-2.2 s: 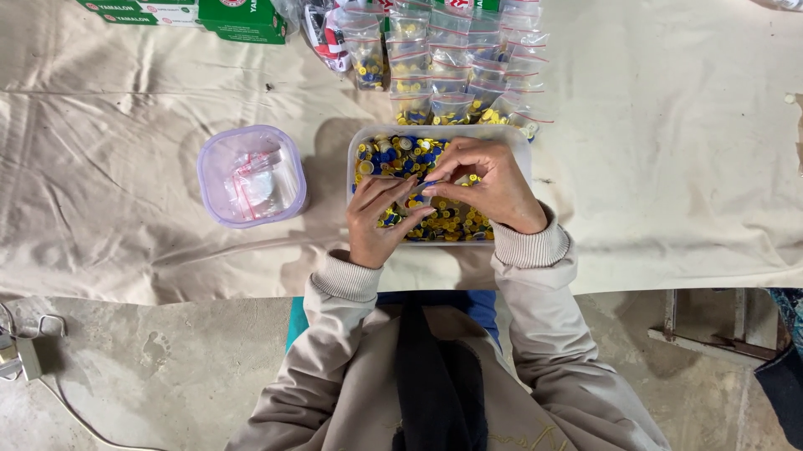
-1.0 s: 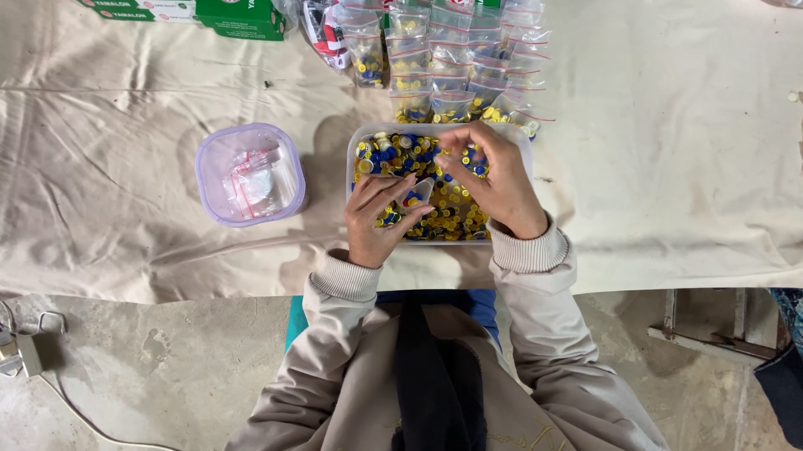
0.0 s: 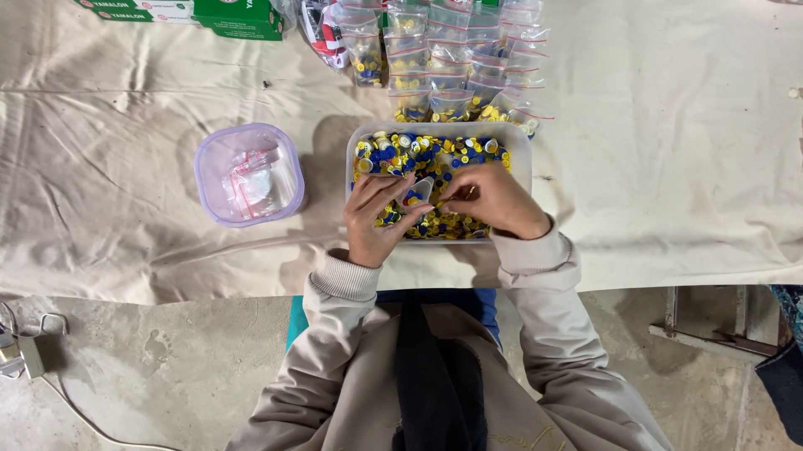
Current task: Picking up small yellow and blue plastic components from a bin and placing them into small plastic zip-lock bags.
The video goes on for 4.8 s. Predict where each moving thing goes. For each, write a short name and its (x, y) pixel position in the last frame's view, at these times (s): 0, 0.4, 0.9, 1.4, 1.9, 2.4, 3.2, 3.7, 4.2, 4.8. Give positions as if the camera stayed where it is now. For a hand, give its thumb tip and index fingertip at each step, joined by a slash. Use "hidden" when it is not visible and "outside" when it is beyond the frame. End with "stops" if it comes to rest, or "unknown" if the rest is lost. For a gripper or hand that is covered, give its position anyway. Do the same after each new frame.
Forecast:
yellow plastic button: (440, 203) (440, 181) (426, 185) hidden hidden hidden hidden hidden hidden hidden
right hand: (438, 207)/(436, 199) (441, 186)/(436, 175) (429, 189)/(422, 178) (421, 184)/(413, 175) (408, 178)/(403, 173) (413, 181)/(409, 179) (435, 209)/(434, 198) (427, 210)/(432, 209) (440, 189)/(436, 183) (419, 203)/(414, 183)

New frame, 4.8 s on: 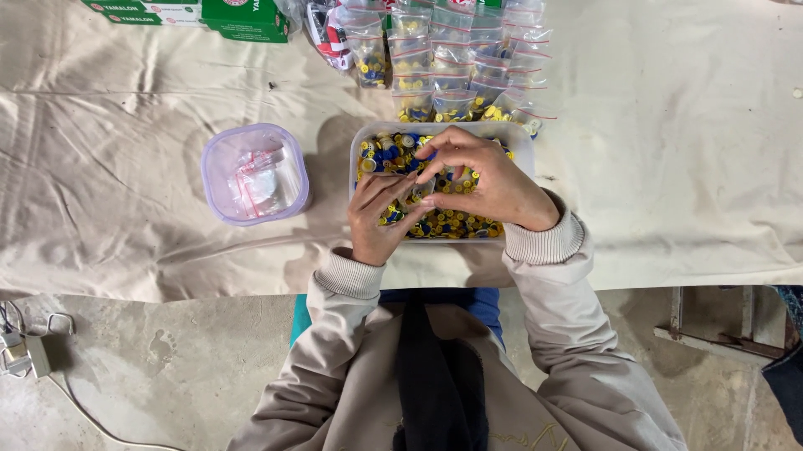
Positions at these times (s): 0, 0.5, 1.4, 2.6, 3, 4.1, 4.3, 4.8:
small zip-lock bag: (419, 193) (423, 191) (430, 155) (370, 71) stops
small zip-lock bag: hidden hidden hidden hidden hidden (424, 227) (438, 206) (425, 208)
left hand: (428, 197)/(413, 175) (437, 198)/(410, 147) (431, 145)/(440, 145) (368, 73)/(369, 47) (290, 36)/(276, 30) (415, 213)/(404, 152) (440, 232)/(436, 197) (429, 207)/(423, 217)
right hand: (422, 201)/(418, 181) (437, 211)/(436, 197) (451, 141)/(450, 132) (464, 185)/(458, 179) (465, 188)/(457, 181) (429, 225)/(424, 171) (447, 205)/(461, 166) (445, 213)/(470, 210)

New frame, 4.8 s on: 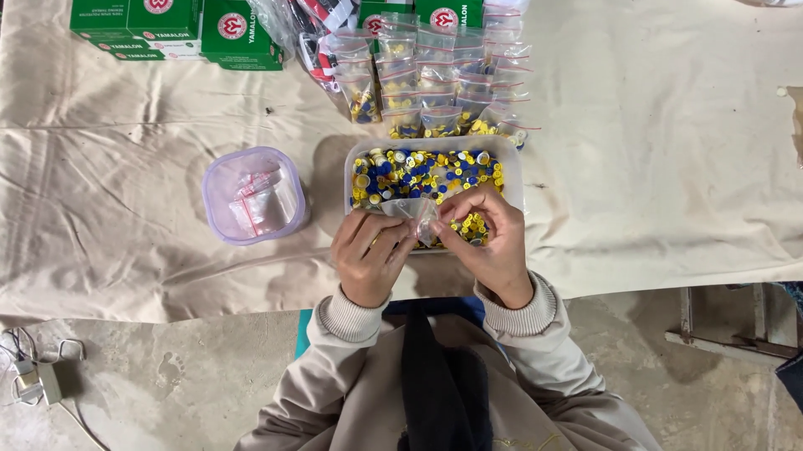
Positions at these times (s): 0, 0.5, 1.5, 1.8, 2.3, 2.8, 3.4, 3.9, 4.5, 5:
small zip-lock bag: (412, 219) (429, 222) (405, 184) (405, 187) (420, 189) (427, 197) stops
left hand: (416, 218)/(411, 228) (428, 213)/(423, 213) (420, 189)/(411, 169) (425, 197)/(401, 162) (438, 199)/(415, 162) (444, 206)/(425, 173) (446, 209)/(428, 170) (443, 206)/(425, 174) (437, 202)/(419, 171) (440, 205)/(420, 170)
right hand: (431, 223)/(454, 219) (429, 231)/(428, 221) (445, 192)/(449, 168) (441, 241)/(451, 228) (442, 229)/(445, 227) (454, 194)/(452, 187) (443, 194)/(442, 171) (445, 183)/(443, 166) (491, 181)/(488, 183) (477, 197)/(475, 201)

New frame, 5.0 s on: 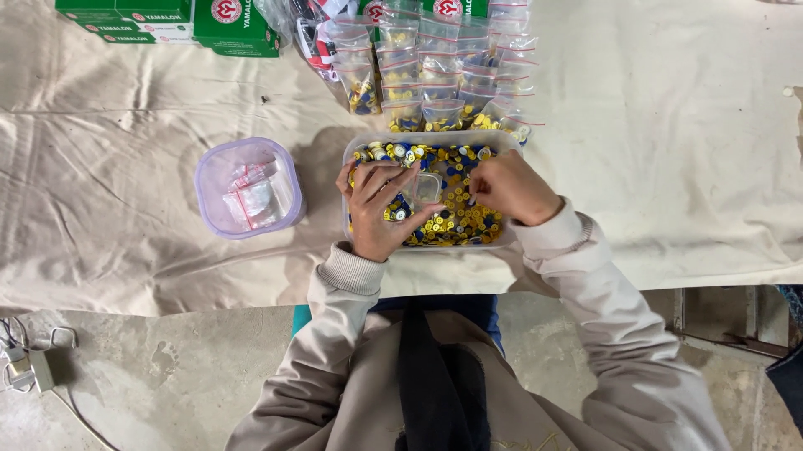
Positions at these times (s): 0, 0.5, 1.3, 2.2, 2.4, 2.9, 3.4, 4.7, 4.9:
small zip-lock bag: (425, 189) (426, 190) (427, 191) (426, 190) (426, 191) (405, 182) (413, 186) (422, 192) (422, 192)
translucent white cap: hidden (455, 176) (444, 177) (442, 178) (439, 182) (405, 185) (412, 189) hidden hidden
left hand: (440, 201)/(420, 164) (442, 203)/(422, 169) (445, 204)/(421, 170) (444, 203)/(422, 168) (444, 204)/(422, 164) (422, 193)/(398, 158) (434, 200)/(408, 158) (441, 206)/(419, 165) (441, 207)/(419, 165)
right hand: (477, 192)/(475, 196) (441, 176)/(448, 166) (433, 177)/(438, 170) (426, 176)/(431, 170) (429, 176)/(432, 168) (460, 170)/(458, 163) (467, 228)/(465, 219) (437, 185)/(441, 174) (433, 186)/(444, 176)

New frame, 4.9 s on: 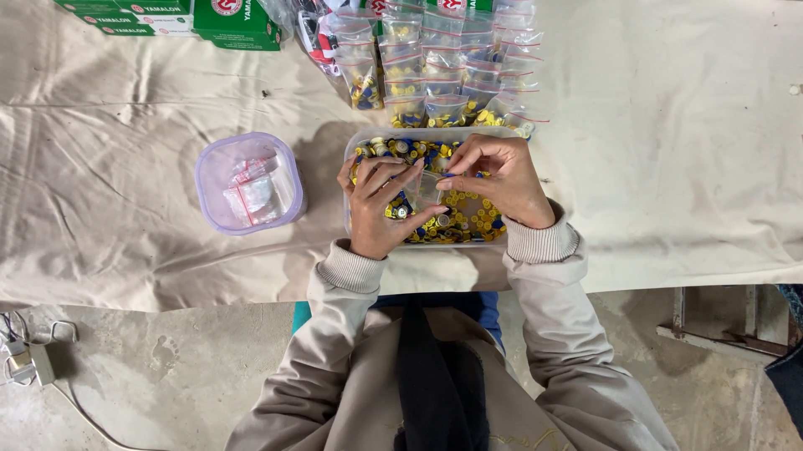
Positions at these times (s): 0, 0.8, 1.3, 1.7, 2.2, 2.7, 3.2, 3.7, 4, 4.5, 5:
small zip-lock bag: (427, 189) (397, 176) (392, 175) (405, 180) (422, 188) (423, 188) (403, 180) (407, 181) (412, 187) (428, 193) (428, 192)
pink plastic button: hidden hidden hidden (418, 225) (418, 225) (418, 225) (418, 225) (428, 200) (434, 184) (450, 171) (444, 172)
left hand: (445, 204)/(423, 162) (419, 189)/(391, 151) (411, 186)/(384, 145) (423, 192)/(397, 156) (440, 202)/(420, 162) (439, 201)/(419, 163) (419, 191)/(393, 154) (421, 189)/(399, 156) (427, 197)/(405, 162) (442, 204)/(422, 169) (440, 204)/(422, 169)
right hand: (437, 183)/(448, 173) (461, 186)/(464, 164) (396, 213)/(402, 203) (426, 189)/(428, 182) (435, 175)/(434, 169) (435, 174)/(434, 167) (423, 217)/(425, 215) (417, 225)/(423, 214) (433, 190)/(434, 179) (435, 181)/(439, 164) (432, 180)/(436, 167)

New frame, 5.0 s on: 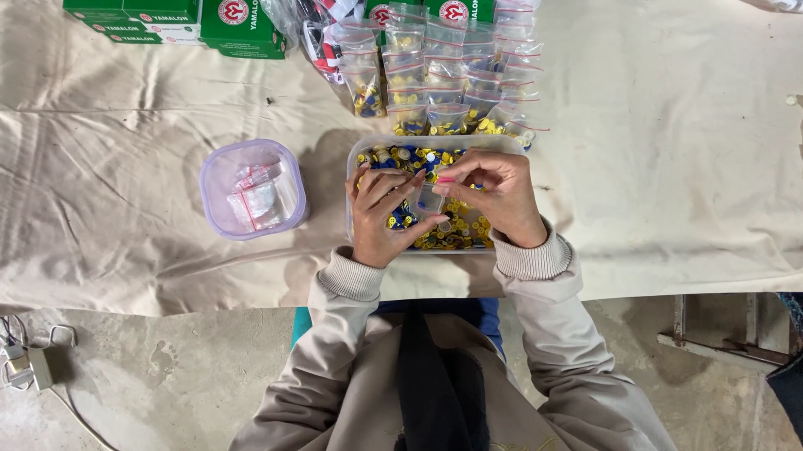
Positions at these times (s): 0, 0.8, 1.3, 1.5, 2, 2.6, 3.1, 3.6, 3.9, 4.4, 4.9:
small zip-lock bag: (429, 199) (424, 197) (424, 195) (423, 195) (424, 197) (425, 198) (424, 195) (425, 197) (424, 190) (431, 178) (432, 178)
pink plastic button: (445, 179) (418, 202) (417, 201) (417, 201) (417, 202) (418, 203) (416, 204) (418, 205) (416, 201) hidden hidden
translucent white cap: hidden (443, 226) (446, 211) (447, 205) (450, 190) (442, 179) (415, 202) (418, 203) (415, 199) hidden hidden
left hand: (441, 211)/(423, 176) (438, 209)/(419, 174) (438, 207)/(419, 169) (439, 209)/(417, 170) (437, 207)/(417, 172) (438, 207)/(420, 177) (441, 209)/(419, 172) (436, 207)/(418, 171) (436, 203)/(417, 165) (446, 191)/(428, 152) (450, 192)/(432, 154)
right hand: (434, 187)/(437, 175) (450, 164)/(446, 158) (436, 236)/(448, 228) (437, 234)/(452, 231) (453, 195)/(450, 193) (437, 186)/(438, 176) (439, 213)/(439, 206) (431, 238)/(435, 222) (436, 219)/(438, 216) (464, 172)/(465, 156) (453, 175)/(454, 162)

